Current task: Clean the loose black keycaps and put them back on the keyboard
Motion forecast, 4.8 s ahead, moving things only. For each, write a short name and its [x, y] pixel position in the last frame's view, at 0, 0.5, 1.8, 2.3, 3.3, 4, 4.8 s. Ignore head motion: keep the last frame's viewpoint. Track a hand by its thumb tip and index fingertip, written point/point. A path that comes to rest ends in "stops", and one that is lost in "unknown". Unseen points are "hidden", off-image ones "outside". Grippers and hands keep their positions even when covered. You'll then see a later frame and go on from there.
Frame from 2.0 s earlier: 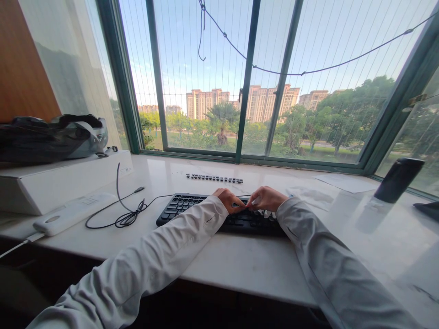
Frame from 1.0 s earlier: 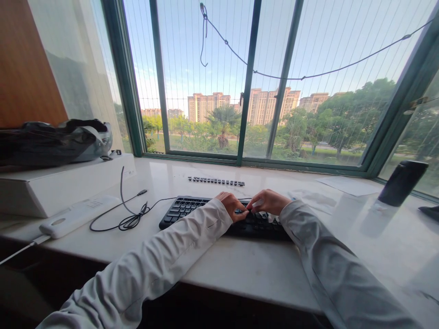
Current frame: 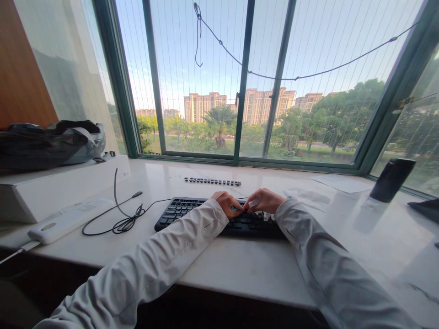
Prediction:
white cleaning wipe: [265, 217] [265, 216] hidden hidden hidden [250, 190] [246, 192]
left hand: [241, 212]/[244, 208] [244, 213]/[241, 213] [226, 191]/[223, 194] [225, 193]/[222, 196] [230, 187]/[228, 181] [235, 188]/[233, 187] [238, 187]/[238, 190]
right hand: [249, 213]/[244, 209] [245, 211]/[245, 209] [249, 194]/[251, 195] [243, 186]/[246, 184] [239, 183]/[239, 184] [247, 186]/[242, 182] [237, 193]/[234, 184]

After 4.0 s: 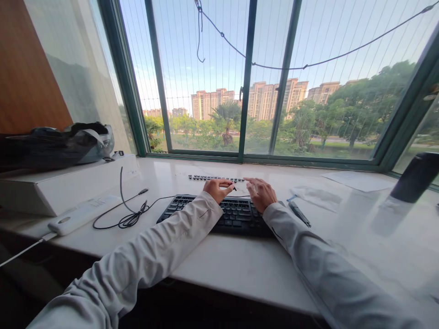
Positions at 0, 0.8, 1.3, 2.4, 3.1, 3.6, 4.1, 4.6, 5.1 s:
white cleaning wipe: [252, 189] [247, 191] [251, 191] [245, 201] [247, 204] [246, 203] [246, 205] stops
left hand: [236, 187]/[235, 186] [238, 185]/[239, 188] [238, 185]/[240, 189] [238, 187]/[237, 184] [241, 194]/[237, 193] [237, 192]/[240, 189] [240, 192]/[236, 183] stops
right hand: [249, 185]/[243, 180] [238, 192]/[235, 182] [240, 191]/[243, 186] [243, 186]/[237, 186] [240, 185]/[237, 190] [238, 188]/[238, 187] unknown

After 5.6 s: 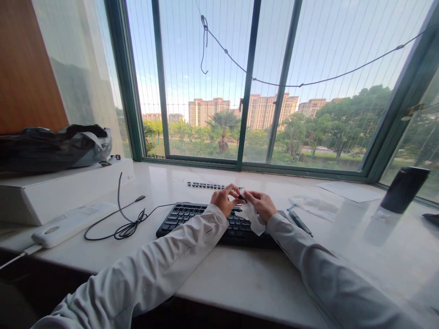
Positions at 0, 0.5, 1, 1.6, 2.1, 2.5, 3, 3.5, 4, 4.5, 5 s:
right hand: [244, 192]/[241, 194] [242, 194]/[238, 196] [242, 196]/[239, 198] [242, 195]/[242, 197] [247, 191]/[243, 194] [242, 196]/[239, 196] [243, 194]/[241, 194] [242, 197]/[242, 195] [243, 197]/[248, 196] [250, 189]/[251, 188] [241, 198]/[241, 196]

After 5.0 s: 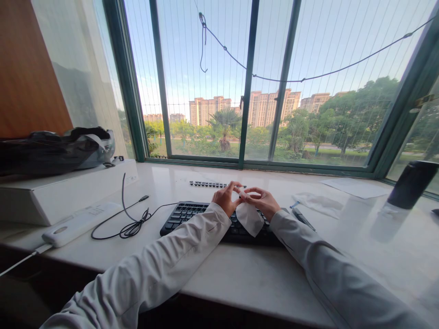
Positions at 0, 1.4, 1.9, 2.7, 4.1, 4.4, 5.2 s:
black keycap: [241, 196] hidden [239, 201] [243, 197] [248, 207] [249, 210] [249, 212]
left hand: [246, 200]/[241, 187] [249, 201]/[239, 183] [247, 204]/[242, 186] [245, 201]/[239, 185] [246, 209]/[248, 207] [247, 212]/[249, 209] [245, 215]/[248, 214]
right hand: [243, 196]/[243, 194] [247, 189]/[246, 195] [241, 198]/[245, 196] [244, 197]/[245, 191] [253, 211]/[252, 211] stops

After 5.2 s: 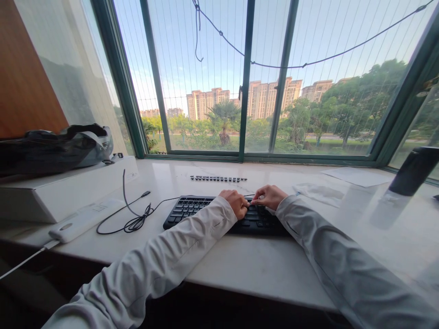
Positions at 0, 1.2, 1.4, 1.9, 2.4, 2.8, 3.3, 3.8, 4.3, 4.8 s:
black keycap: [246, 180] [246, 180] [246, 180] [246, 180] [245, 179] [244, 179] [238, 188] [242, 183] [242, 184] [242, 188]
white cleaning wipe: hidden hidden hidden hidden hidden [266, 210] [257, 210] [247, 201] [251, 203] [255, 205]
left hand: [246, 207]/[249, 206] [229, 191]/[228, 193] [225, 190]/[223, 193] [227, 192]/[224, 192] [226, 190]/[226, 190] [239, 192]/[236, 180] [240, 191]/[239, 187] [245, 187]/[240, 185] [244, 188]/[241, 186] [245, 188]/[243, 187]
right hand: [252, 203]/[254, 202] [252, 199]/[255, 198] [255, 194]/[257, 193] [243, 183]/[245, 181] [238, 180]/[240, 181] [242, 180]/[244, 181] [245, 183]/[242, 186] [246, 183]/[243, 183] [245, 185]/[247, 183] [244, 187]/[246, 187]

